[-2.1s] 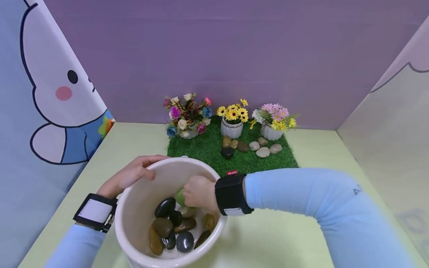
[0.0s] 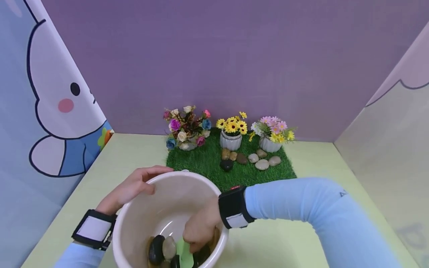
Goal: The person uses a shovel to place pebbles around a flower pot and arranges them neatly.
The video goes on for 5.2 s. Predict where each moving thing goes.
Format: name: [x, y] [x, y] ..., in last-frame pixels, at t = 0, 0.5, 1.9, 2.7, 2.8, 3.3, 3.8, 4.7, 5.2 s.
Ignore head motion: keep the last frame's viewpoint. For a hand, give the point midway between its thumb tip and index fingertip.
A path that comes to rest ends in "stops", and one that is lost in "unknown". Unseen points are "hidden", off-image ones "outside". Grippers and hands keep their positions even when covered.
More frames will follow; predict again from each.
small green shovel: [185, 254] [167, 242] [163, 207] [180, 176] [186, 168] [206, 157] [202, 160] [210, 158] [185, 131]
gray-brown oval pebble: hidden [145, 254] [130, 207] [151, 170] [159, 161] [187, 147] [189, 154] [178, 155] [178, 155]
small black pebble: [157, 249] [156, 251] [151, 209] [171, 176] [178, 167] [200, 155] [197, 159] [194, 161] [194, 161]
pale beige pebble: [169, 248] [163, 226] stops
right hand: [197, 238] [188, 229] [186, 205] [201, 181] [204, 174] [221, 163] [214, 165] [220, 161] [205, 149]

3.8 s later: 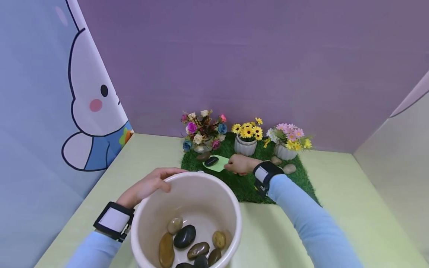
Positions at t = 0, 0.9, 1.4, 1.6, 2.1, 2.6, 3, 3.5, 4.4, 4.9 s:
small green shovel: [217, 163] [224, 161] [202, 133] [181, 182] [204, 209] [221, 231] [208, 253] [198, 253] [179, 228] [177, 218]
gray-brown oval pebble: [204, 156] [193, 156] stops
flat dark brown pebble: [214, 256] [214, 256] [214, 256] [214, 256] [214, 256] hidden hidden hidden [156, 230] [153, 218]
round mottled tan pebble: [219, 239] [219, 239] [219, 239] [219, 239] [219, 239] [204, 250] [191, 260] [186, 254] [171, 221] [169, 210]
large black pebble: [184, 236] [184, 236] [184, 236] [184, 236] [184, 236] [184, 236] [202, 231] [198, 229] [201, 232] [201, 232]
glossy brown oblong pebble: [198, 250] [198, 250] [198, 250] [198, 250] [198, 250] [198, 250] [185, 247] [180, 240] [184, 247] [184, 247]
right hand: [228, 168] [234, 165] [221, 151] [206, 167] unknown

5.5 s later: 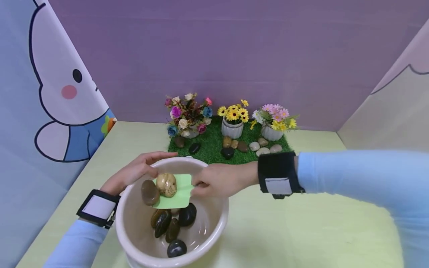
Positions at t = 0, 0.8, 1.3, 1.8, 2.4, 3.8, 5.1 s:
small green shovel: [174, 191] [202, 148] [214, 150] [218, 152] [213, 149] [214, 149] hidden
flat dark brown pebble: [149, 192] [182, 142] [197, 144] [205, 146] [199, 146] stops
round mottled tan pebble: [166, 185] [196, 140] [209, 143] [215, 147] [207, 145] [200, 154] [200, 154]
right hand: [198, 191] [219, 155] [225, 155] [226, 157] [220, 154] [225, 151] unknown

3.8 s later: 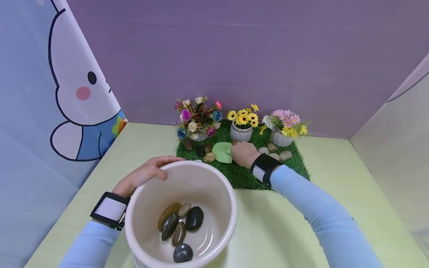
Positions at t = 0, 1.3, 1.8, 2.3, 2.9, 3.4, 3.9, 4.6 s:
white plastic bucket: [181, 215] [182, 215] [185, 216] [186, 216] [185, 215] [187, 216] [189, 215] [192, 216]
small green shovel: [223, 153] hidden [196, 217] [181, 233] [175, 219] [175, 218] [175, 217] [176, 214]
large black pebble: [194, 218] [194, 218] [183, 223] [169, 234] [165, 219] [165, 218] [164, 216] [166, 212]
long dark gray pebble: [170, 226] [170, 226] [170, 226] [158, 239] [151, 224] [149, 222] [147, 220] [148, 216]

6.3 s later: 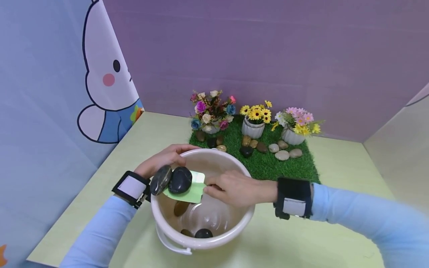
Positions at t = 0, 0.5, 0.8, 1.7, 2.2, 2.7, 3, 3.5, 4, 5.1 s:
small green shovel: [187, 187] [205, 156] [225, 140] [244, 136] [241, 147] [235, 148] [234, 147] [230, 152] [232, 154] [229, 147]
large black pebble: [180, 180] [198, 149] [219, 131] [241, 130] [239, 142] [234, 143] [233, 143] [232, 148] [234, 150] hidden
long dark gray pebble: [161, 179] [181, 145] [207, 127] [232, 124] [234, 137] stops
right hand: [205, 189] [220, 161] [239, 150] [252, 146] [244, 155] [237, 157] [234, 158] [230, 160] [234, 163] [235, 156]

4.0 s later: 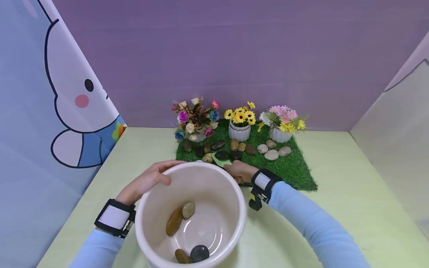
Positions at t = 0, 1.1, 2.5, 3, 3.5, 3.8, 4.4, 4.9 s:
small green shovel: [221, 160] [216, 153] hidden [181, 229] [175, 207] [178, 195] [219, 163] [251, 150]
pale beige pebble: [188, 210] [188, 210] [188, 210] [169, 229] [159, 203] [163, 190] [204, 156] [239, 142]

